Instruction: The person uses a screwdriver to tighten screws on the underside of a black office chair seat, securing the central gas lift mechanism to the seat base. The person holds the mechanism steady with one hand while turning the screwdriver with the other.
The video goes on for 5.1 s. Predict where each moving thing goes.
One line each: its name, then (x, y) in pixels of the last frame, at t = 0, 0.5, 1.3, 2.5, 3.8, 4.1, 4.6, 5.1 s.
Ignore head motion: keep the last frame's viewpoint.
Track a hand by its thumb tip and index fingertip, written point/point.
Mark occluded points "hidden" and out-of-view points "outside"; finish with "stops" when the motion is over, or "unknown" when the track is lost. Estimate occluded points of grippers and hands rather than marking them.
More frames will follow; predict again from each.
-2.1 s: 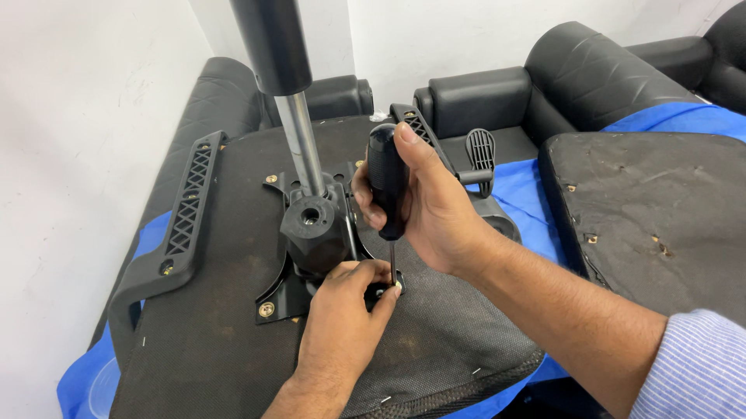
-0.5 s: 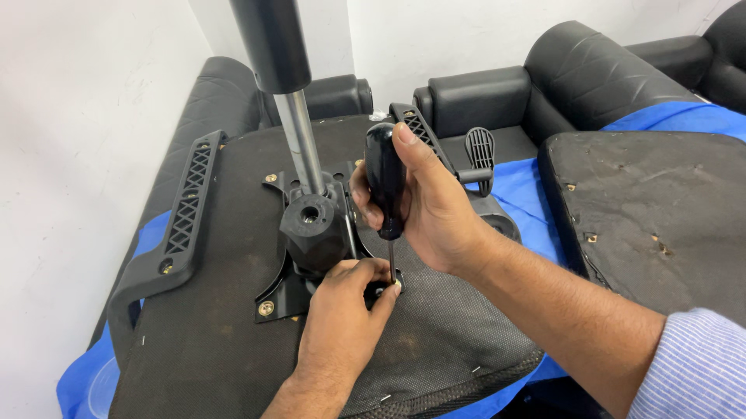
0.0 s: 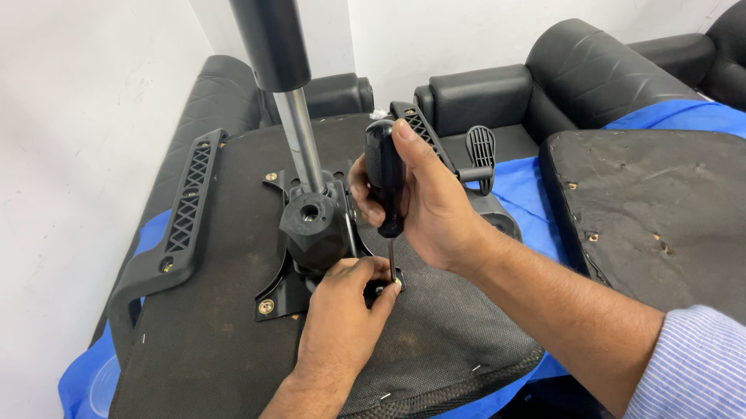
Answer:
black-handled screwdriver: (387, 198) (386, 200) (382, 196) (378, 193) (363, 190) (364, 190) (366, 193) (362, 199)
right hand: (405, 121)/(358, 180) (403, 118)/(355, 175) (401, 127)/(352, 167) (379, 173)/(348, 176) (364, 217)/(355, 178) (363, 222)/(352, 192) (359, 224)/(349, 199) (363, 231)/(349, 203)

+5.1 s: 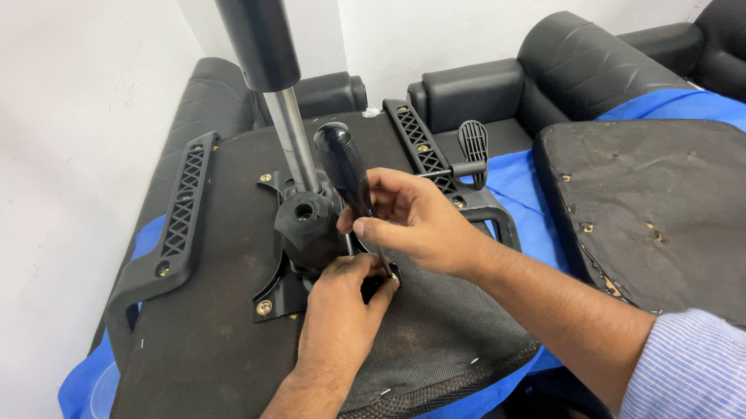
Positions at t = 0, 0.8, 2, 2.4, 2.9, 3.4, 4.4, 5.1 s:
black-handled screwdriver: (357, 197) (366, 191) (363, 193) (371, 188) (366, 193) (368, 188) (368, 190) (382, 187)
right hand: (359, 228)/(343, 201) (361, 227)/(352, 207) (364, 228)/(349, 191) (368, 220)/(356, 200) (364, 228)/(350, 198) (363, 224)/(353, 205) (367, 225)/(351, 197) (367, 219)/(358, 198)

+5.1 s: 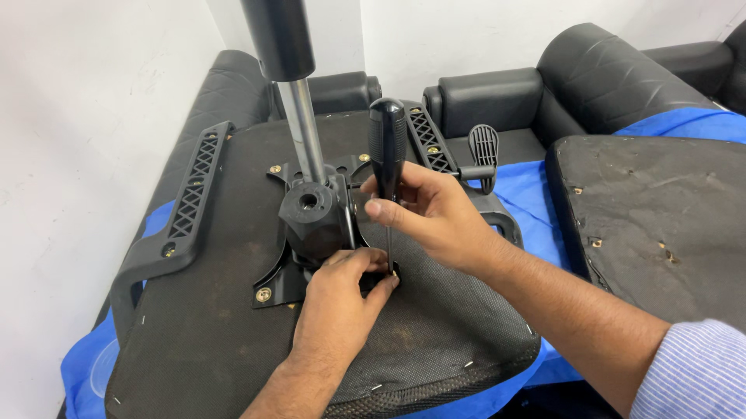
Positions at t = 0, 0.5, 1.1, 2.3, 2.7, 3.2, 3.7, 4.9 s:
black-handled screwdriver: (388, 180) (383, 182) (391, 179) (383, 183) (386, 181) (389, 187) (386, 193) (384, 197)
brass screw: (393, 275) (393, 275) (393, 276) (395, 278) (395, 281) (392, 291) (394, 299) (396, 301)
left hand: (394, 282)/(385, 260) (394, 280)/(384, 261) (395, 280)/(385, 261) (397, 283)/(386, 263) (397, 284)/(382, 254) (273, 263)/(291, 279) (366, 248)/(310, 219) (355, 246)/(310, 224)
right hand: (371, 210)/(364, 190) (378, 213)/(370, 184) (377, 211)/(369, 187) (379, 212)/(366, 184) (384, 210)/(372, 184) (386, 217)/(372, 186) (373, 200)/(362, 185) (372, 188)/(364, 187)

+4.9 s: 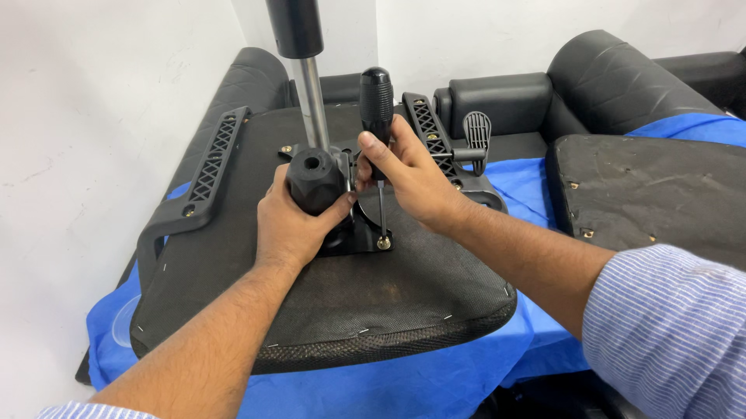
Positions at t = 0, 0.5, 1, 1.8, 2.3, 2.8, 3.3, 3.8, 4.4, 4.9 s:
black-handled screwdriver: (378, 149) (364, 149) (355, 151) (354, 151) (371, 148) (393, 143) (383, 143) (398, 143) (383, 145) (375, 144)
right hand: (367, 138)/(362, 141) (349, 163)/(347, 135) (344, 170)/(342, 139) (346, 170)/(342, 128) (371, 165)/(352, 130) (385, 148)/(376, 140) (365, 151)/(369, 119) (390, 152)/(377, 114) (360, 125)/(367, 136) (359, 137)/(361, 135)

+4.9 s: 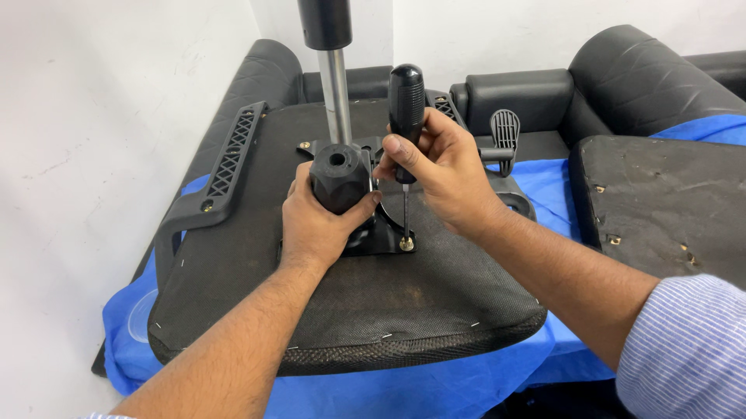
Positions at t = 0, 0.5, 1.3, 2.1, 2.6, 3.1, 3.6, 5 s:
black-handled screwdriver: (406, 147) (413, 144) (410, 143) (417, 146) (418, 154) (433, 156) (434, 146) (423, 141)
right hand: (390, 139)/(390, 136) (386, 128)/(400, 141) (389, 144)/(382, 140) (466, 80)/(419, 158) (440, 89)/(409, 163) (476, 91)/(420, 153) (486, 83)/(421, 118) (391, 110)/(405, 139)

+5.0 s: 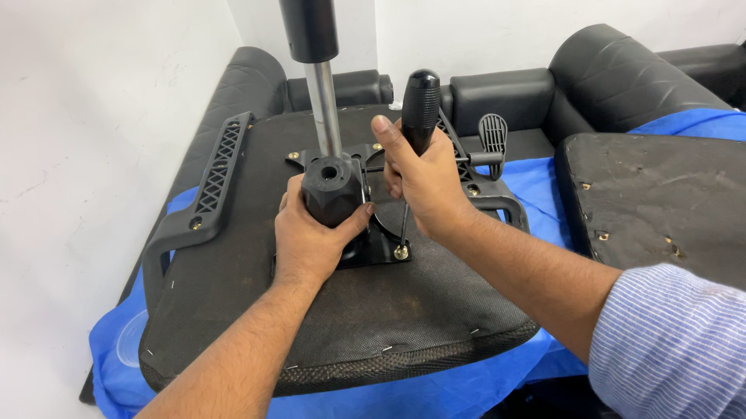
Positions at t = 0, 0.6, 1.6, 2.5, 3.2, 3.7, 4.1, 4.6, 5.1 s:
right hand: (380, 122)/(396, 150) (388, 132)/(394, 138) (378, 142)/(395, 153) (378, 140)/(404, 130) (377, 133)/(394, 142) (374, 131)/(392, 156) (387, 129)/(395, 136) (440, 90)/(387, 155) (446, 90)/(394, 153)

